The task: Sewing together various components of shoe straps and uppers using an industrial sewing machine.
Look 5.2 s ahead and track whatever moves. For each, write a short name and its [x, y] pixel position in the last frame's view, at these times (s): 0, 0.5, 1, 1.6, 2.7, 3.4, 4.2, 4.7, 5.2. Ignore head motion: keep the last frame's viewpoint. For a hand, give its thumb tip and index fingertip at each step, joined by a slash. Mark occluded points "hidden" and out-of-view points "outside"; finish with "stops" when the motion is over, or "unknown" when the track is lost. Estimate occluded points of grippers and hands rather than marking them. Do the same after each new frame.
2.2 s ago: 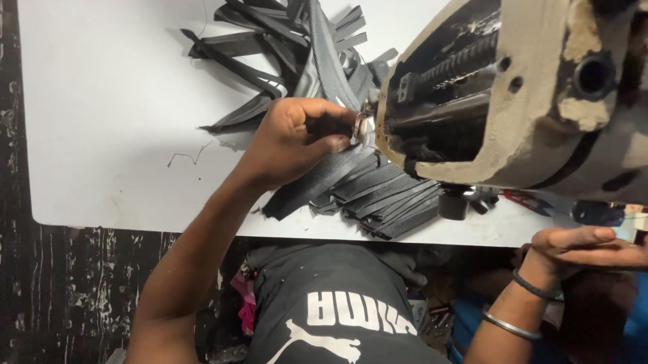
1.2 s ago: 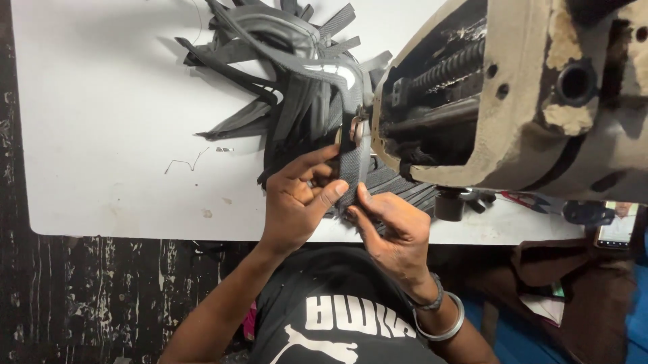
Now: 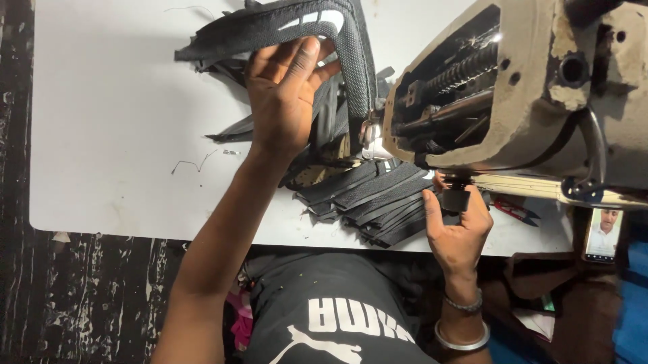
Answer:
black V-shaped shoe strap with white logo: [324, 24] [321, 51] [321, 51] [321, 51] hidden hidden hidden hidden hidden
black V-shaped shoe strap with white logo: hidden hidden [394, 198] [348, 204] [363, 135] [360, 118] [348, 118] [351, 115] [350, 103]
left hand: [312, 50]/[309, 33] [380, 193]/[379, 179] [367, 227]/[372, 215] [342, 160]/[344, 145] [349, 134]/[345, 126] [347, 148]/[350, 138] [350, 136]/[357, 125] [350, 148]/[355, 124] [344, 188]/[342, 157]
right hand: [427, 192]/[438, 179] [433, 199]/[441, 189] [389, 217]/[405, 188] [348, 201]/[362, 164] [369, 177]/[372, 154] [404, 183]/[403, 171] [573, 230]/[620, 241] [463, 212]/[487, 199] [350, 210]/[359, 185]

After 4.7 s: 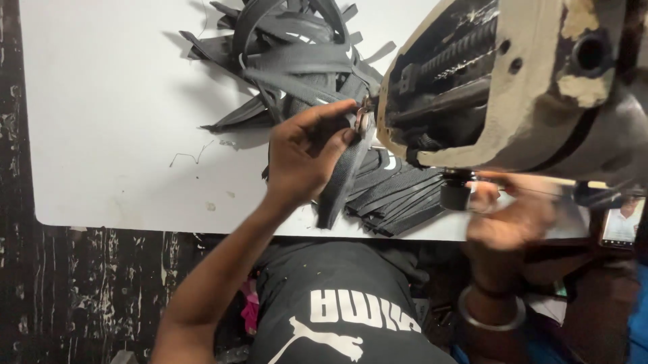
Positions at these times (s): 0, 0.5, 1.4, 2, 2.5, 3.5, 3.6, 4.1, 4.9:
black V-shaped shoe strap with white logo: [347, 101] [344, 88] [348, 76] [348, 76] [348, 76] [348, 76] [348, 76] [348, 76] hidden
black V-shaped shoe strap with white logo: hidden hidden hidden [405, 217] [367, 209] [350, 183] [354, 177] [358, 131] [359, 126]
left hand: [351, 136]/[356, 110] [345, 179]/[343, 146] [355, 148]/[353, 155] [379, 199]/[396, 193] [366, 183]/[354, 157] [344, 171]/[343, 161] [347, 176]/[346, 168] [350, 125]/[345, 119] [355, 152]/[352, 134]
right hand: [475, 202]/[502, 189] [352, 203]/[361, 176] [393, 203]/[398, 185] [424, 186]/[426, 177] [366, 219]/[384, 180] [340, 212]/[364, 164] [344, 208]/[365, 163] [374, 164]/[376, 139] [414, 170]/[411, 158]

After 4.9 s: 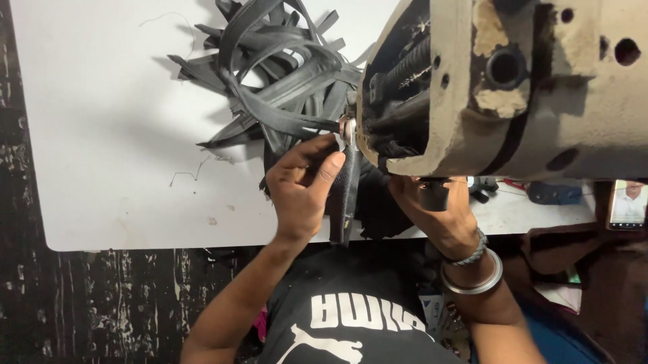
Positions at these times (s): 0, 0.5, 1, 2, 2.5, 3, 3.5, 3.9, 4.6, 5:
black V-shaped shoe strap with white logo: [342, 131] [332, 119] [334, 117] [331, 109] [334, 94] [326, 10] [272, 11] [225, 40] hidden hidden
bunch of chain-stitched black straps: [273, 73] [273, 73] [273, 73] [273, 73] [273, 73] [273, 73] [273, 73] [193, 55] [358, 155] [432, 200]
left hand: [340, 157]/[336, 140] [331, 131]/[335, 112] [332, 134]/[341, 117] [330, 171]/[323, 144] [335, 165]/[329, 128] [318, 33]/[341, 26] [270, 31]/outside [288, 117]/[282, 95] [380, 202]/[367, 200] [414, 199]/[408, 193]
right hand: [401, 171]/[396, 159] [630, 199]/[629, 187] [545, 202]/[646, 193] [335, 208]/[346, 179] [347, 207]/[352, 183] [387, 175]/[397, 155] [384, 173]/[385, 165] [369, 172]/[376, 169] [461, 211]/[473, 194] [450, 205]/[459, 198]

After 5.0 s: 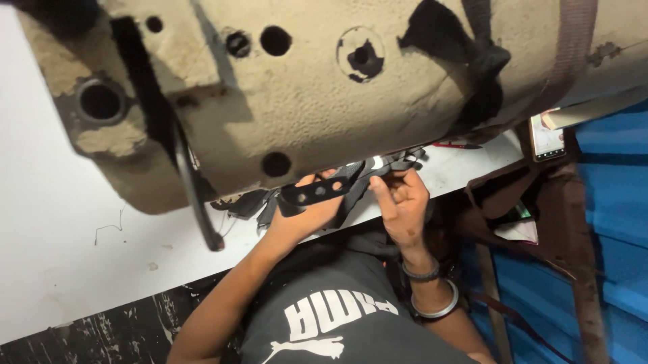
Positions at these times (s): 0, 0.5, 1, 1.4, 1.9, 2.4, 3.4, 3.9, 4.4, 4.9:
bunch of chain-stitched black straps: [359, 182] [361, 182] [364, 183] [356, 188] [350, 201] [352, 200] [360, 201] [358, 206] [369, 206] [446, 197]
left hand: [339, 188]/[333, 183] [357, 195]/[357, 179] [359, 184]/[342, 169] [352, 210]/[344, 196] [333, 211]/[331, 200] [332, 200]/[336, 189] [344, 226]/[344, 207] [339, 222]/[337, 194] [353, 234]/[360, 208] [407, 200]/[406, 169]
right hand: [377, 182]/[384, 173] [384, 188]/[381, 178] [385, 173]/[382, 158] [360, 197]/[354, 179] [376, 185]/[382, 161] [413, 186]/[406, 174] [377, 205]/[368, 181] [366, 222]/[378, 172] [392, 239]/[360, 200] [456, 200]/[442, 203]

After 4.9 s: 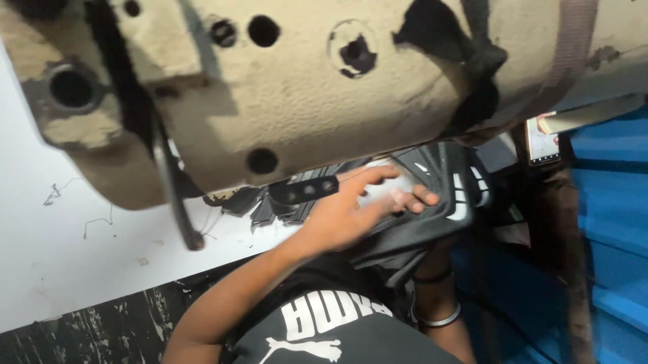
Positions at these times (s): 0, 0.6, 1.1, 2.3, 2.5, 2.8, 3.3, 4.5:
black V-shaped shoe strap with white logo: hidden hidden hidden hidden hidden [294, 206] [227, 230] [208, 202]
bunch of chain-stitched black straps: [430, 197] [452, 214] [342, 185] [260, 221] [231, 235] [143, 250] stops
left hand: [395, 201]/[395, 169] [351, 173]/[349, 158] [340, 203]/[320, 183] [268, 203]/[283, 180] [272, 215]/[277, 192] [288, 246]/[285, 230] [202, 196]/[196, 183] [193, 183]/[189, 175]
right hand: [446, 201]/[431, 205] [464, 232]/[459, 226] [374, 191]/[353, 167] [302, 175]/[321, 154] [304, 191]/[325, 159] [307, 194]/[311, 173] [237, 214]/[234, 184] [222, 218]/[216, 180]

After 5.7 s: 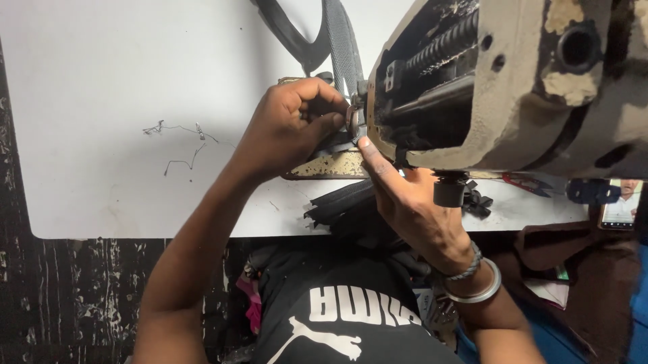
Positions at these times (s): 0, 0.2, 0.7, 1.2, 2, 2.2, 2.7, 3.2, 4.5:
black V-shaped shoe strap with white logo: [350, 131] [350, 129] [348, 120] [341, 125] [344, 133] [353, 140] [343, 98] [346, 62] [309, 100]
black V-shaped shoe strap with white logo: hidden hidden hidden hidden hidden hidden hidden [392, 163] [344, 179]
left hand: [343, 119]/[343, 114] [343, 123]/[347, 114] [346, 144]/[341, 124] [337, 127]/[343, 109] [342, 153]/[347, 129] [349, 159]/[344, 133] [339, 204]/[336, 164] [340, 142]/[338, 103] [335, 183]/[335, 173]
right hand: [377, 169]/[361, 140] [396, 169]/[370, 133] [424, 170]/[423, 156] [575, 185]/[590, 186] [453, 190]/[498, 175] [353, 209]/[371, 165] [348, 223]/[351, 204] [381, 160]/[401, 158] [342, 205]/[353, 169]

